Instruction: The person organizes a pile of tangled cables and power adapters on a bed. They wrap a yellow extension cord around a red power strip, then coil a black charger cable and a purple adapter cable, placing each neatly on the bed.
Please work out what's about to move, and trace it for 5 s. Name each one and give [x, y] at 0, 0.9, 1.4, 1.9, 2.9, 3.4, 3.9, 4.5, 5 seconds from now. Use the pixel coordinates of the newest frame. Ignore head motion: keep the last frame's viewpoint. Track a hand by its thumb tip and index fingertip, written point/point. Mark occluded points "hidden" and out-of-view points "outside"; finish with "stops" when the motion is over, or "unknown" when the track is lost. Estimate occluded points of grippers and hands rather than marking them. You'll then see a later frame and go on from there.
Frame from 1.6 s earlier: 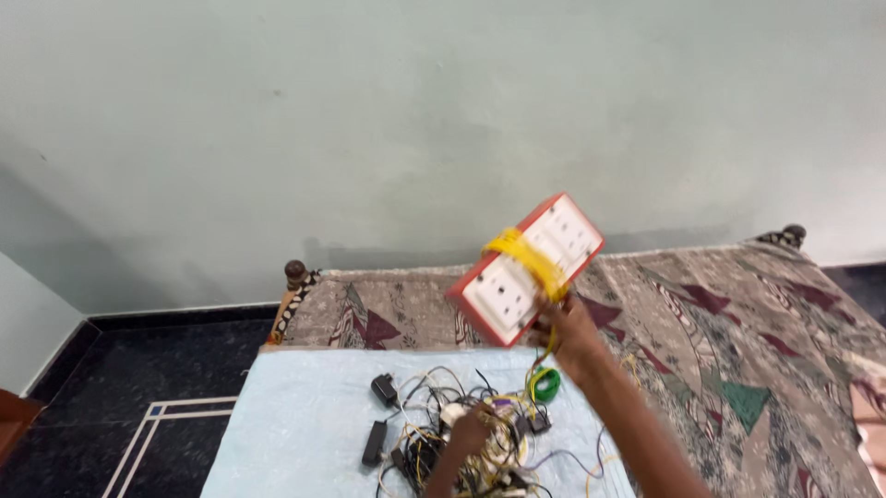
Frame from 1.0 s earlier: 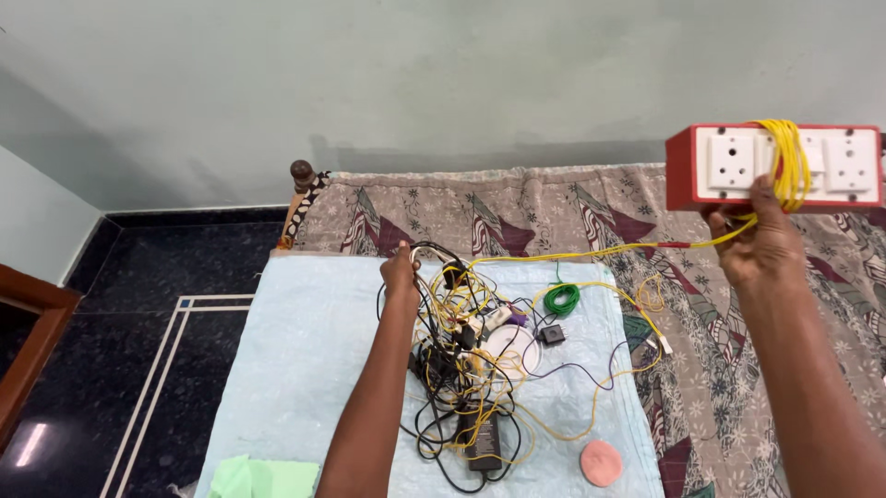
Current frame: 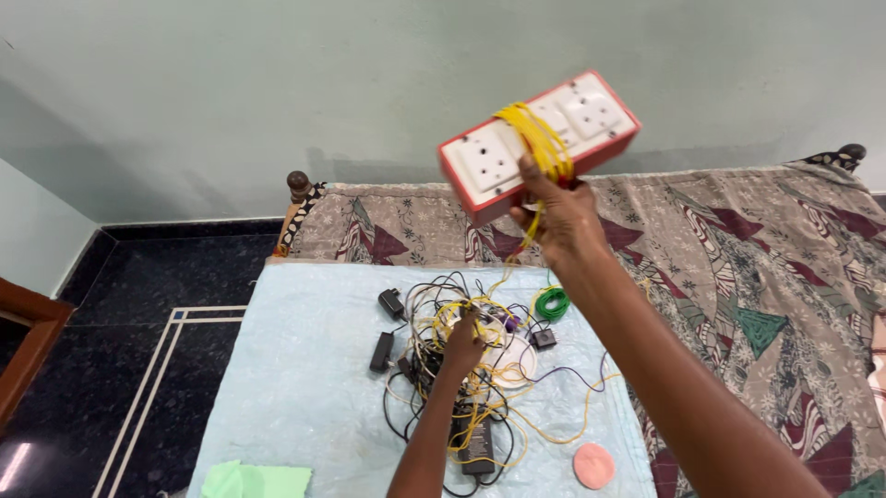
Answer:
red and white power strip with yellow cord: [539, 145] [712, 137] [706, 81] [717, 67] [739, 38] [724, 37] outside [787, 11] [810, 128]
tangled pile of cables and adapters: [464, 371] [494, 414] [493, 412] [484, 393] [487, 432] [468, 387] [464, 373] [473, 405] [446, 397]
left hand: [481, 334]/[473, 308] [430, 346]/[434, 350] [432, 322]/[422, 338] [432, 316]/[422, 309] [400, 226]/[386, 225] [413, 329]/[397, 302] [483, 286]/[477, 272] [451, 278]/[450, 278] [385, 288]/[387, 285]
right hand: [523, 157]/[532, 166] [693, 149]/[728, 148] [763, 46]/[764, 50] unknown

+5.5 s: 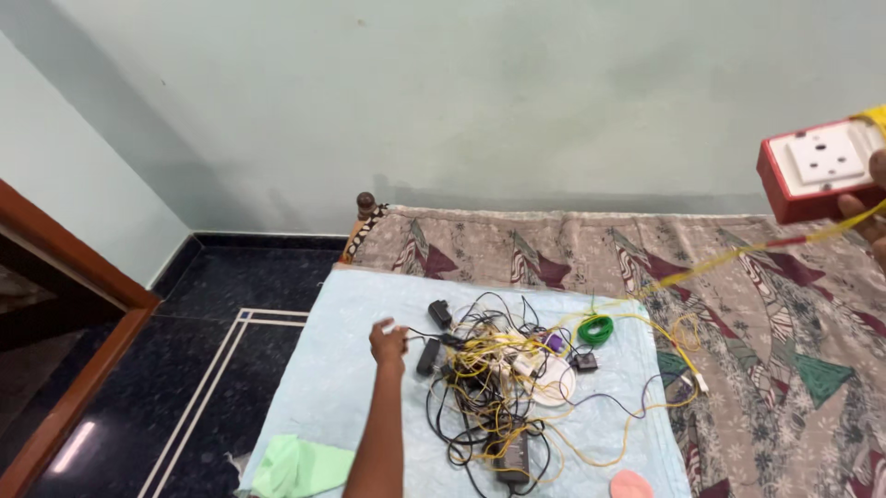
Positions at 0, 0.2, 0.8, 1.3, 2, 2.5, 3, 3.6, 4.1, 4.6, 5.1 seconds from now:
red and white power strip with yellow cord: [847, 155] [832, 107] [542, 154] [452, 177] [451, 272] [434, 255] [445, 229] [458, 224] [366, 219] [413, 221] [441, 229]
tangled pile of cables and adapters: [496, 385] [481, 402] stops
left hand: [408, 320]/[395, 308] [446, 287]/[425, 268] [495, 196]/[487, 193] [382, 191]/[390, 181] [364, 233]/[387, 216] [399, 243]/[364, 220] [395, 234]/[386, 234] [398, 240]/[418, 232] [324, 254]/[344, 234] [356, 246]/[378, 234] [373, 247]/[399, 237]
right hand: [865, 139]/[863, 144] [819, 118]/[820, 123] [535, 194]/[575, 167] [491, 284]/[489, 287] [532, 229]/[525, 232] [484, 195]/[486, 205] [472, 244]/[470, 254] [478, 324]/[478, 293] [530, 334]/[531, 331] [475, 327]/[486, 271] [470, 289]/[462, 302]

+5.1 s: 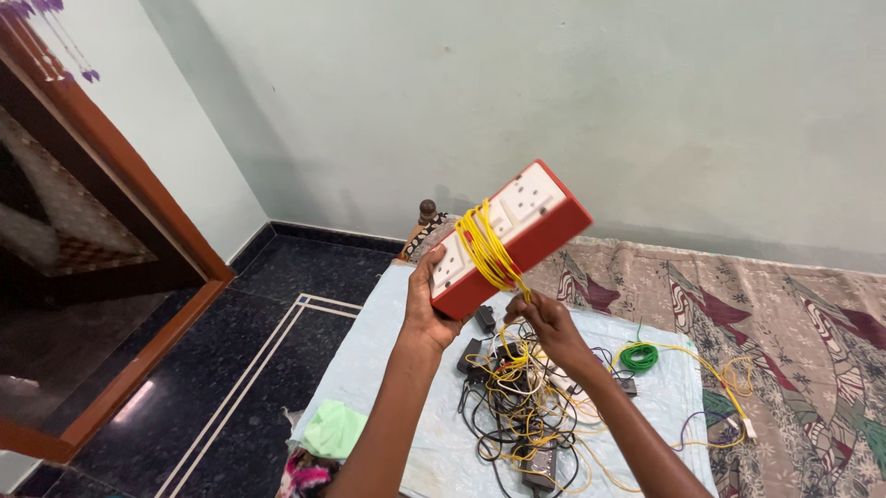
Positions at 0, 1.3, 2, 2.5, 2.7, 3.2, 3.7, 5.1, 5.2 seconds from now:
red and white power strip with yellow cord: [501, 241] [502, 278] [497, 230] [538, 361] [499, 340] [485, 268] [526, 279] [453, 250] [464, 258]
left hand: [438, 248]/[462, 244] [480, 275]/[444, 265] [439, 247]/[463, 237] [478, 313]/[477, 287] [466, 316]/[440, 284] [440, 267]/[424, 270] [453, 276]/[473, 269] [400, 273]/[416, 263] [407, 275]/[426, 263]
right hand: [519, 302]/[510, 314] [527, 272]/[522, 274] [561, 338]/[560, 349] [615, 267]/[612, 274] [600, 243]/[600, 251] [531, 282]/[527, 294] [551, 338]/[549, 336] [528, 324]/[529, 335] [533, 322]/[534, 333]

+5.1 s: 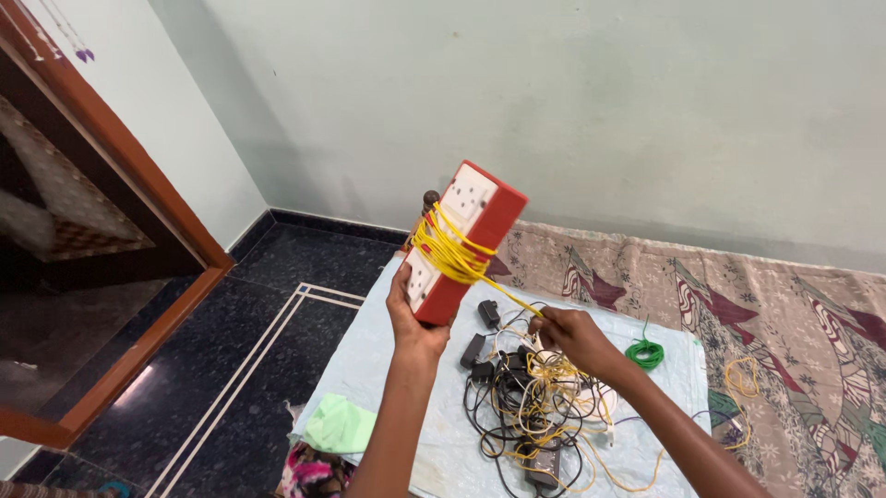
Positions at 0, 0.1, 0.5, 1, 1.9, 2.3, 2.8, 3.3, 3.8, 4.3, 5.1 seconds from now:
red and white power strip with yellow cord: [461, 242] [472, 251] [513, 354] [485, 256] [522, 324] [513, 366] [507, 345] [566, 279] [571, 261] [606, 208] [607, 232]
tangled pile of cables and adapters: [532, 403] [532, 403] [532, 403] [532, 403] [532, 403] [532, 403] [532, 403] [532, 403] [532, 403] [587, 378] [549, 393]
left hand: [406, 265]/[422, 255] [413, 269]/[433, 256] [495, 329]/[480, 278] [493, 280]/[445, 236] [462, 316]/[470, 305] [490, 387]/[490, 314] [509, 375]/[518, 305] [550, 300]/[545, 272] [606, 325]/[601, 323] [562, 369]/[555, 341] [552, 365]/[547, 369]
right hand: [536, 319]/[536, 330] [541, 317]/[541, 328] [539, 297]/[559, 288] [523, 250]/[533, 272] [552, 362]/[544, 358] [547, 347]/[547, 348] [521, 386]/[514, 336] [569, 305]/[571, 286] [608, 259]/[594, 262] [651, 213]/[623, 221] [654, 230]/[630, 235]

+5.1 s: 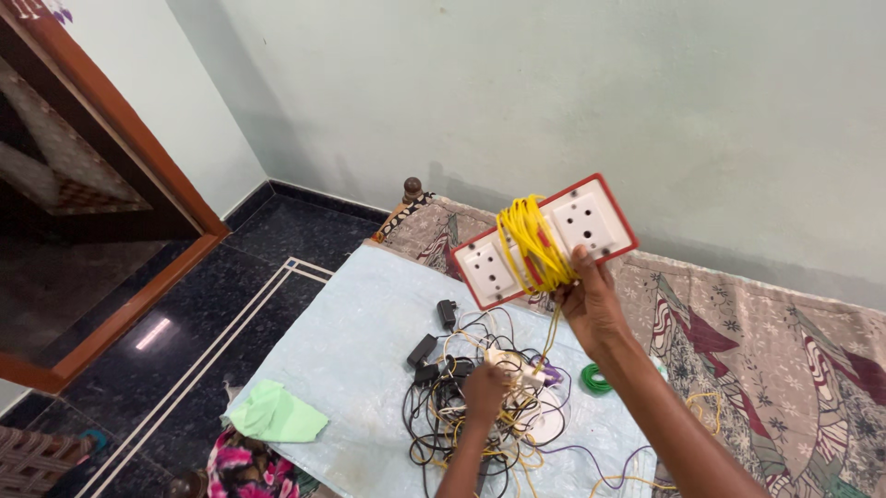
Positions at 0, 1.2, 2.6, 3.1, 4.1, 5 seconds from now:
red and white power strip with yellow cord: [541, 243] [453, 234] [524, 405] [643, 396] [622, 439] [603, 417]
tangled pile of cables and adapters: [478, 404] [466, 421] stops
left hand: [499, 372]/[495, 374] [417, 275]/[410, 254] [439, 368]/[474, 326] [559, 386]/[602, 393] [579, 381]/[609, 390] [571, 351]/[591, 357]
right hand: [585, 249]/[572, 249] [490, 251]/[479, 261] [541, 327]/[539, 313] [683, 367]/[675, 346] [682, 418]/[677, 403] [675, 391]/[672, 372]

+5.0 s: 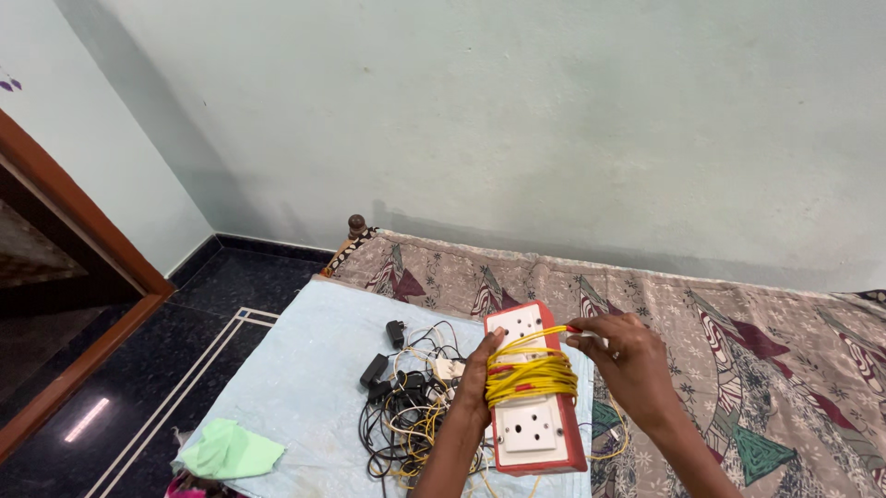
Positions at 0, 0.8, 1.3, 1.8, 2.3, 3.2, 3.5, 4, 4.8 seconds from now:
red and white power strip with yellow cord: [533, 383] [535, 396] [545, 376] [546, 368] [549, 379] [566, 377] [576, 378] [595, 365] [596, 292]
left hand: [499, 331]/[519, 336] [499, 347]/[514, 353] [508, 333]/[497, 332] [498, 325]/[519, 321] [512, 326]/[527, 328] [547, 312]/[566, 324] [563, 310]/[582, 326] [572, 296]/[569, 301] [581, 229]/[587, 237]
right hand: [573, 340]/[570, 327] [575, 366]/[558, 347] [568, 343]/[557, 328] [571, 319]/[554, 306] [577, 340]/[560, 316] [578, 333]/[561, 320] [599, 330]/[578, 311] [632, 344]/[611, 340] [628, 270]/[608, 250]

